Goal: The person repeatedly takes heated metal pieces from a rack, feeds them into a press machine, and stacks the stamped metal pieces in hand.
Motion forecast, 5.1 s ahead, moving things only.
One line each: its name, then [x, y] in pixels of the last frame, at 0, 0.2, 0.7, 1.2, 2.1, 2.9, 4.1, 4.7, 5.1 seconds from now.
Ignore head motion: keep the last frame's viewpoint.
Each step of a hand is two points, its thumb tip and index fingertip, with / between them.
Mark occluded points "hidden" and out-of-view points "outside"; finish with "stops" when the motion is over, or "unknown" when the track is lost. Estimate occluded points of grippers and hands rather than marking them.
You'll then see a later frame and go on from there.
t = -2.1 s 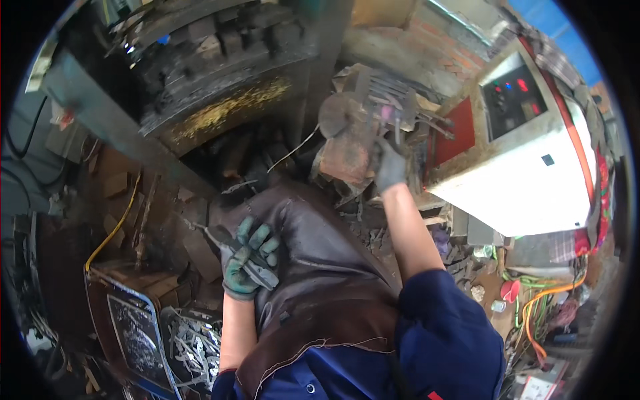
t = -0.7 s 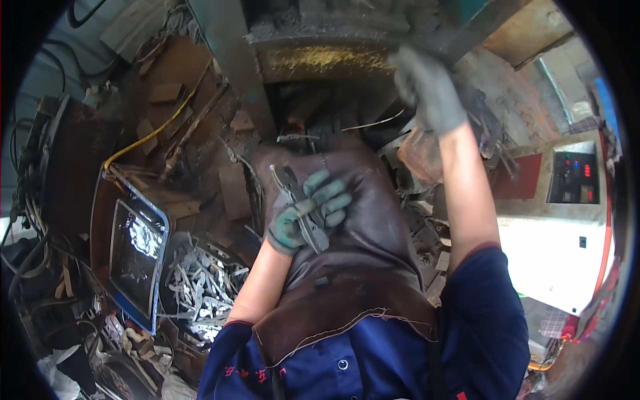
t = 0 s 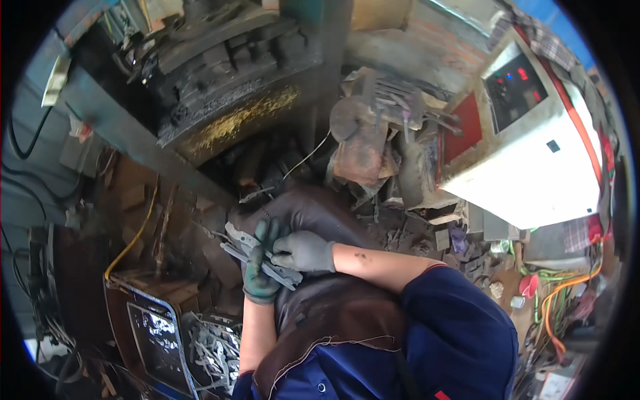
bunch of gray metal plier blanks: [262, 265] [267, 261] [266, 257] [264, 259] [287, 258] [273, 253] [268, 261] [267, 252] [272, 252]
gray metal plier blank: [250, 243] [273, 207] [398, 132] hidden hidden hidden hidden hidden hidden
heated metal plier piece: [405, 120] [405, 120] [405, 120] [405, 120] [222, 224] hidden hidden hidden hidden
gray metal plier blank: hidden hidden hidden hidden hidden hidden [265, 232] [409, 125] hidden
heated metal plier piece: hidden hidden hidden hidden hidden hidden hidden [396, 121] [315, 139]
left hand: [257, 248]/[267, 221] [257, 247]/[267, 222] [261, 245]/[265, 224] [260, 245]/[265, 224] [275, 244]/[289, 241] [270, 243]/[273, 218] [254, 242]/[264, 218] [261, 236]/[268, 218] [267, 238]/[275, 219]
right hand: [275, 261]/[280, 255] [297, 222]/[298, 229] [397, 148]/[397, 149] [388, 128]/[382, 135] [218, 216]/[206, 200] [376, 131]/[364, 134] [307, 241]/[307, 247] [411, 132]/[404, 137] [282, 67]/[278, 86]

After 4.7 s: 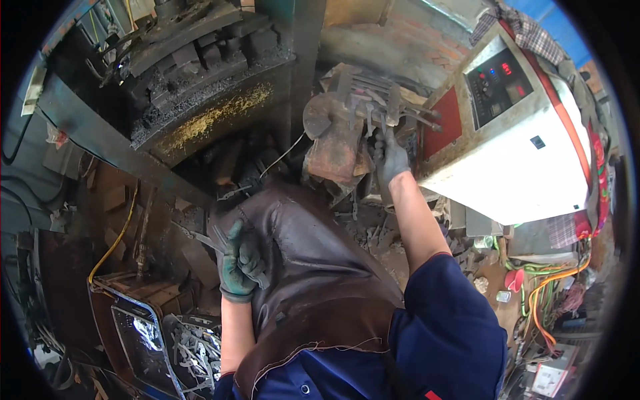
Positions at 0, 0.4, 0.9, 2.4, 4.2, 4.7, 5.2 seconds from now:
bunch of gray metal plier blanks: [240, 256] [244, 255] [251, 270] [243, 268] [256, 266] [243, 265] [251, 266]
heated metal plier piece: [369, 118] [282, 141] [88, 235] hidden hidden hidden hidden
heated metal plier piece: hidden hidden hidden hidden [168, 79] [119, 359] hidden
left hand: [233, 240]/[240, 222] [239, 242]/[246, 222] [234, 248]/[246, 241] [233, 250]/[250, 236] [242, 248]/[260, 233] [234, 246]/[249, 238] [238, 246]/[255, 232]
right hand: [385, 130]/[377, 134] [248, 68]/[245, 87] [136, 231]/[126, 213] [221, 81]/[215, 100] [199, 91]/[193, 93] [264, 161]/[256, 149] [368, 143]/[362, 147]

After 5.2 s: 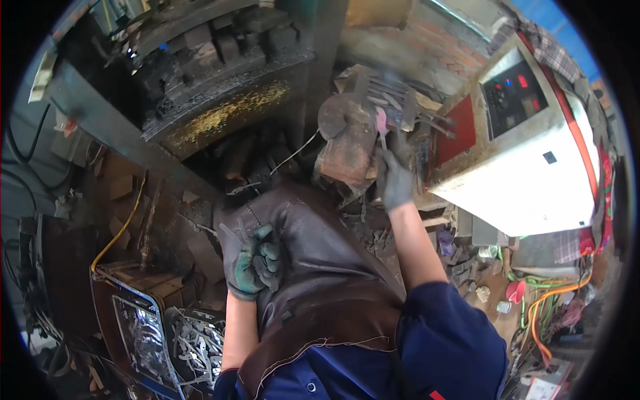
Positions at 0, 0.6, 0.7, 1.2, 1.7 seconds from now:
heated metal plier piece: [382, 128] [204, 54] [207, 52] hidden hidden
gray metal plier blank: hidden hidden hidden [257, 229] [356, 139]
left hand: [248, 241]/[267, 228] [254, 240]/[275, 226] [253, 241]/[276, 227] [255, 245]/[281, 240] [241, 235]/[270, 228]
right hand: [386, 147]/[380, 150] [221, 58]/[218, 66] [216, 53]/[213, 60] [252, 196]/[260, 206] [375, 168]/[364, 160]

